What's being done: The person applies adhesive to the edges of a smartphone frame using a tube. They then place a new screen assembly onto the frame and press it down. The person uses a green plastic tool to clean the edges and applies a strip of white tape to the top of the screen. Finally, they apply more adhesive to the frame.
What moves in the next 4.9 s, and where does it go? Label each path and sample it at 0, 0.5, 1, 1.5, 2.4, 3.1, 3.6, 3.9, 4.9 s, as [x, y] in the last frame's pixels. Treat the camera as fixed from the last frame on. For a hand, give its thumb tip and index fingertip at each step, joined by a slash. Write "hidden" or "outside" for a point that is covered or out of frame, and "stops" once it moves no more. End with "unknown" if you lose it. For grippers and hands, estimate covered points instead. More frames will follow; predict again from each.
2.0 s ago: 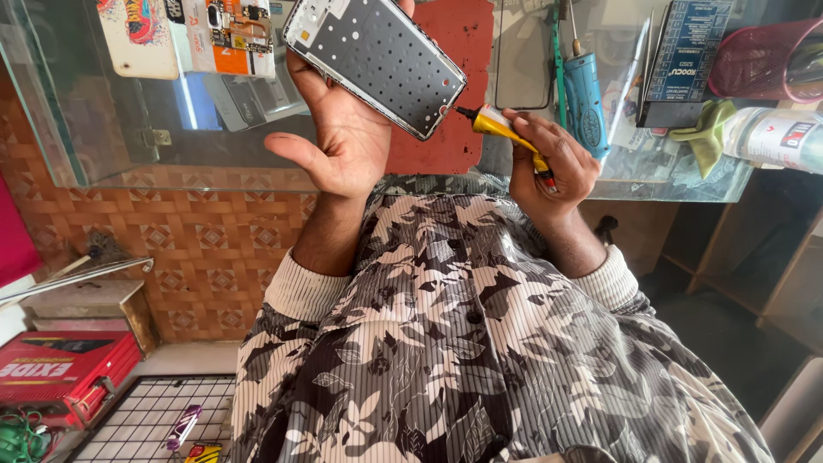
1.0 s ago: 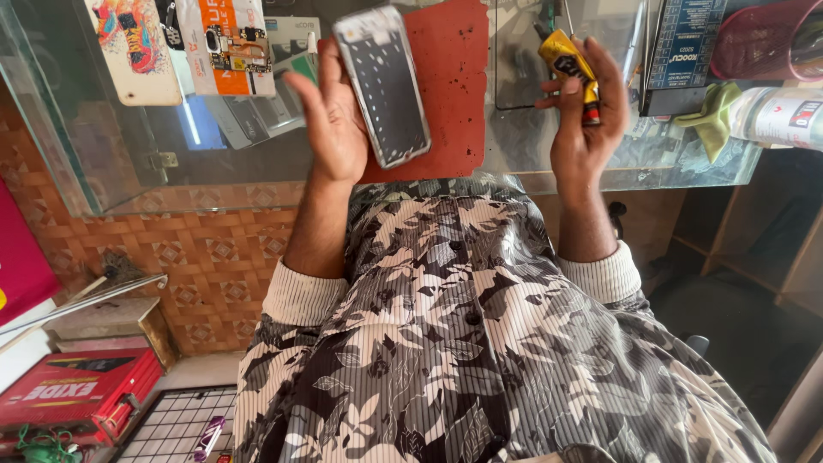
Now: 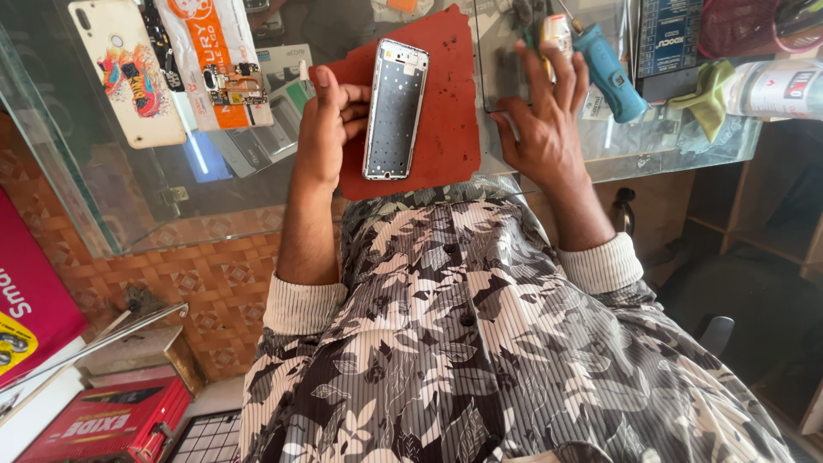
smartphone frame with perforated black plate: [395, 109] [403, 107] [425, 95] [386, 91] [363, 62] [312, 76] [320, 105] [330, 106] [388, 124]
thin black phone bezel: [504, 51] [507, 28] outside [458, 60] [467, 65] [460, 107] [459, 108] [457, 112] [415, 117]
left hand: [314, 75]/[380, 93] [340, 79]/[371, 75] [354, 77]/[409, 65] [304, 93]/[369, 75] [396, 125]/[318, 58] [333, 109]/[247, 54] [296, 132]/[298, 71] [307, 135]/[306, 72] [376, 161]/[371, 78]
right hand: [495, 111]/[506, 113] [525, 76]/[534, 74] [594, 61]/[586, 60] [516, 116]/[512, 130] [463, 127]/[510, 61] [522, 75]/[509, 70] [436, 132]/[506, 64] [446, 174]/[511, 99] [433, 196]/[438, 103]

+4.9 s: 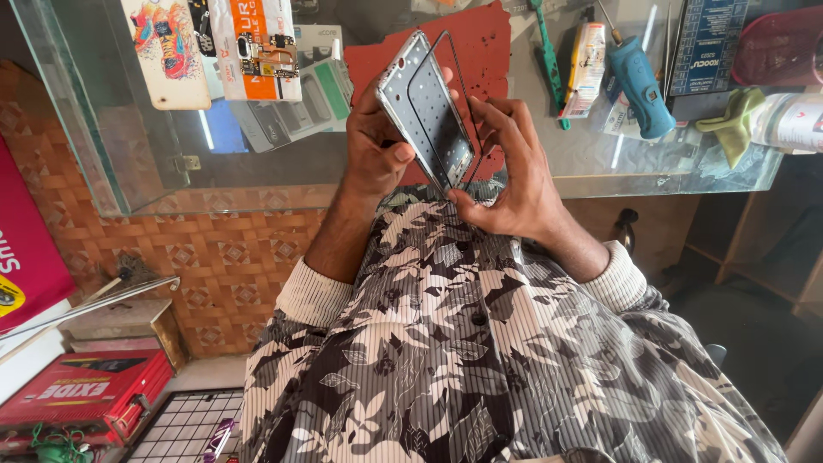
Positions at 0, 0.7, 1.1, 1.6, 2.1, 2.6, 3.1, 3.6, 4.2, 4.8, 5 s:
smartphone frame with perforated black plate: [424, 113] [431, 117] [434, 118] [434, 120] [434, 122] [432, 122] [453, 142] [457, 146] stops
thin black phone bezel: [445, 111] [436, 117] [437, 118] [437, 120] [437, 122] [433, 122] [456, 142] [459, 146] stops
left hand: [410, 149]/[411, 64] [418, 165]/[412, 65] [423, 169]/[414, 69] [425, 173]/[413, 66] [426, 176]/[412, 68] [421, 166]/[407, 67] [442, 167]/[410, 65] [455, 172]/[426, 82] [456, 171]/[432, 84] [456, 173]/[432, 88] [460, 178]/[435, 90]
right hand: [459, 192]/[478, 97] [452, 198]/[471, 99] [450, 199]/[468, 99] [450, 199]/[468, 100] [451, 198]/[466, 99] [444, 207]/[479, 103] [475, 264]/[517, 107] [481, 260]/[516, 96] [478, 259]/[506, 100] [473, 255]/[495, 102] [472, 255]/[492, 105]

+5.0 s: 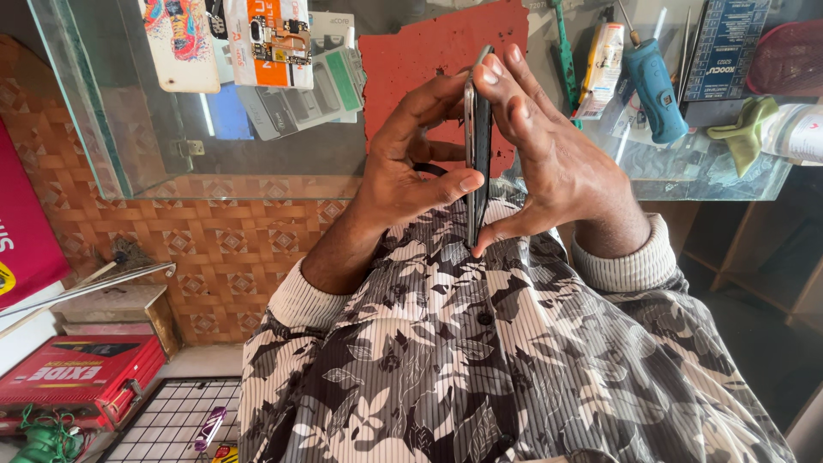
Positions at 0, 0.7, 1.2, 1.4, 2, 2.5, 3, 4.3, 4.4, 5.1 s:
smartphone frame with perforated black plate: [478, 144] [455, 108] [461, 112] [463, 112] [472, 112] [478, 133] [495, 167] [457, 80] [465, 68] [451, 86]
thin black phone bezel: [481, 144] [457, 108] [463, 112] [465, 112] [475, 112] [479, 133] [497, 167] [457, 80] [465, 68] [451, 86]
left hand: [476, 175]/[456, 83] [443, 126]/[385, 19] [463, 157]/[411, 33] [467, 156]/[414, 28] [481, 166]/[429, 38] [481, 176]/[442, 42] [485, 194]/[470, 48] [421, 148]/[352, 29] [402, 121]/[342, 26] [421, 134]/[379, 45]
right hand: [483, 254]/[520, 101] [468, 258]/[490, 138] [459, 261]/[480, 142] [463, 262]/[480, 144] [471, 246]/[486, 142] [496, 252]/[504, 136] [511, 177]/[532, 65] [474, 118]/[528, 26] [477, 108]/[572, 13] [468, 123]/[498, 32]

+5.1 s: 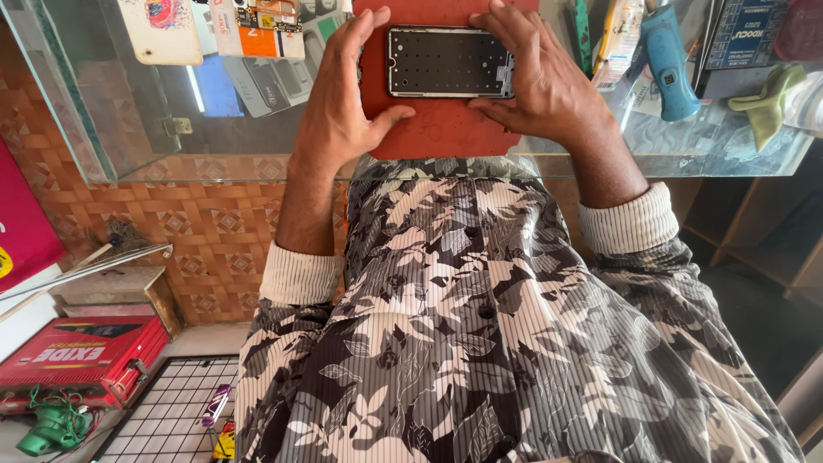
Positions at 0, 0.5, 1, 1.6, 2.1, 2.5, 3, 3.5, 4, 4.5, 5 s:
left hand: [418, 116]/[369, 18] [407, 105]/[361, 7] [411, 106]/[361, 8] [409, 111]/[367, 15] [411, 103]/[378, 19] [416, 103]/[380, 21] [430, 88]/[406, 25] [434, 91]/[400, 21] [421, 83]/[393, 25] [412, 77]/[388, 24] [391, 72]/[372, 15]
right hand: [469, 104]/[503, 1] [507, 108]/[588, 11] [506, 99]/[588, 13] [510, 112]/[598, 7] [505, 100]/[570, 20] [508, 96]/[548, 25] [482, 95]/[531, 19] [482, 96]/[531, 28] [495, 86]/[499, 30] [503, 82]/[515, 33] [528, 65]/[545, 4]

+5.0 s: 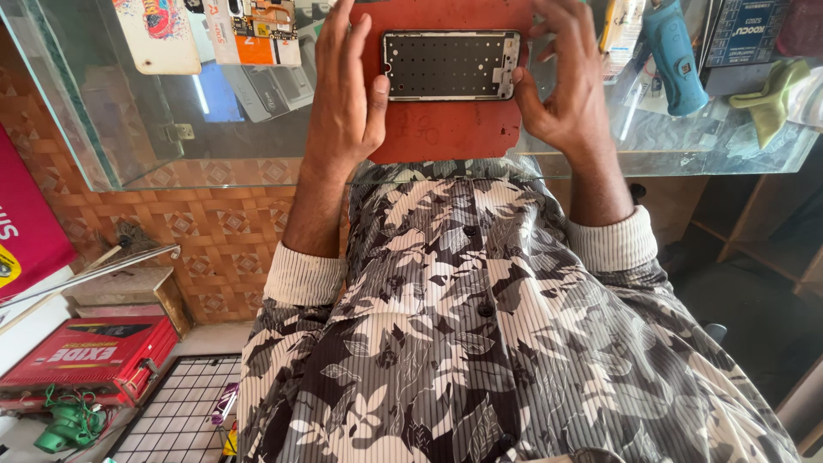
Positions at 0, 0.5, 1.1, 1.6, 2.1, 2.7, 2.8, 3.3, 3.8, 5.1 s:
smartphone frame with perforated black plate: [450, 66] [451, 64] [449, 64] [452, 65] [452, 65] [454, 66] [455, 67] [456, 60] [427, 61] [422, 62]
thin black phone bezel: [450, 66] [451, 64] [449, 64] [452, 65] [452, 65] [454, 66] [455, 67] [456, 60] [427, 61] [422, 62]
green toothbrush: [586, 36] [586, 36] [586, 36] [586, 36] [586, 36] [586, 36] [586, 36] [586, 36] [581, 11] [523, 81]
left hand: [384, 74]/[364, 19] [392, 104]/[350, 19] [401, 110]/[355, 22] [398, 100]/[363, 31] [379, 93]/[340, 18] [361, 74]/[354, 64] [389, 78]/[361, 56] [433, 75]/[400, 44] [405, 32]/[394, 18] [387, 15]/[391, 26]
right hand: [522, 65]/[536, 4] [511, 103]/[528, 26] [503, 111]/[525, 31] [502, 103]/[531, 17] [540, 59]/[552, 24] [524, 83]/[538, 40] [526, 78]/[537, 34] [540, 64]/[545, 29] [569, 25]/outside [530, 102]/[516, 92]

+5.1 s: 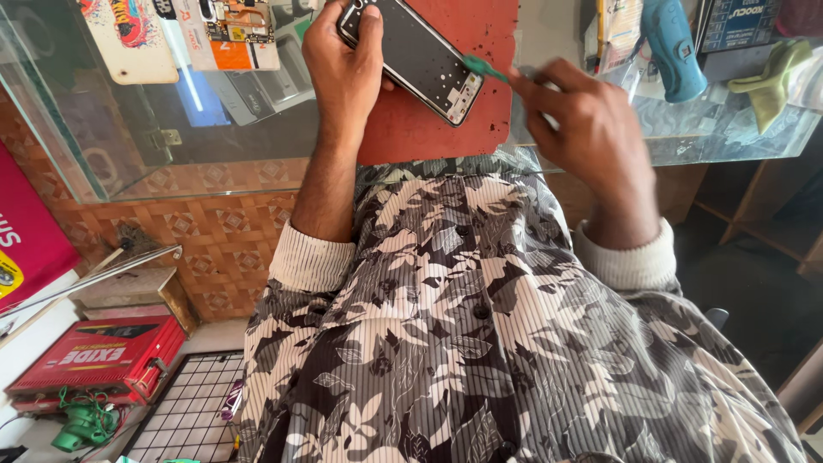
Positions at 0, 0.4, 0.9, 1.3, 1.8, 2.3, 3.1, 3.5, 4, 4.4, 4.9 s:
smartphone frame with perforated black plate: [411, 57] [409, 51] [403, 54] [411, 52] [400, 35] [402, 38] [423, 61] [425, 50] [411, 37] [415, 37] [436, 51]
thin black phone bezel: [411, 57] [409, 51] [403, 54] [411, 52] [400, 35] [402, 38] [423, 61] [425, 50] [411, 37] [415, 37] [436, 51]
green toothbrush: [508, 80] [449, 16] [394, 19] [493, 88] [502, 100] [553, 8] [538, 59] [483, 118] [526, 81] [482, 87] [560, 7]
left hand: [372, 10]/[377, 21] [367, 10]/[379, 12] [366, 15]/outside [363, 12]/outside [339, 13]/outside [356, 21]/outside [406, 68]/[394, 55] [405, 61]/[390, 50] [410, 61]/[386, 48] [416, 61]/[390, 54] [421, 74]/[419, 40]
right hand: [523, 96]/[509, 85] [489, 50]/[462, 4] [459, 60]/[427, 23] [531, 121]/[506, 86] [526, 141]/[508, 99] [550, 74]/[559, 3] [550, 103]/[539, 55] [506, 158]/[484, 113] [530, 118]/[524, 66] [498, 131]/[481, 81] [555, 68]/[558, 18]

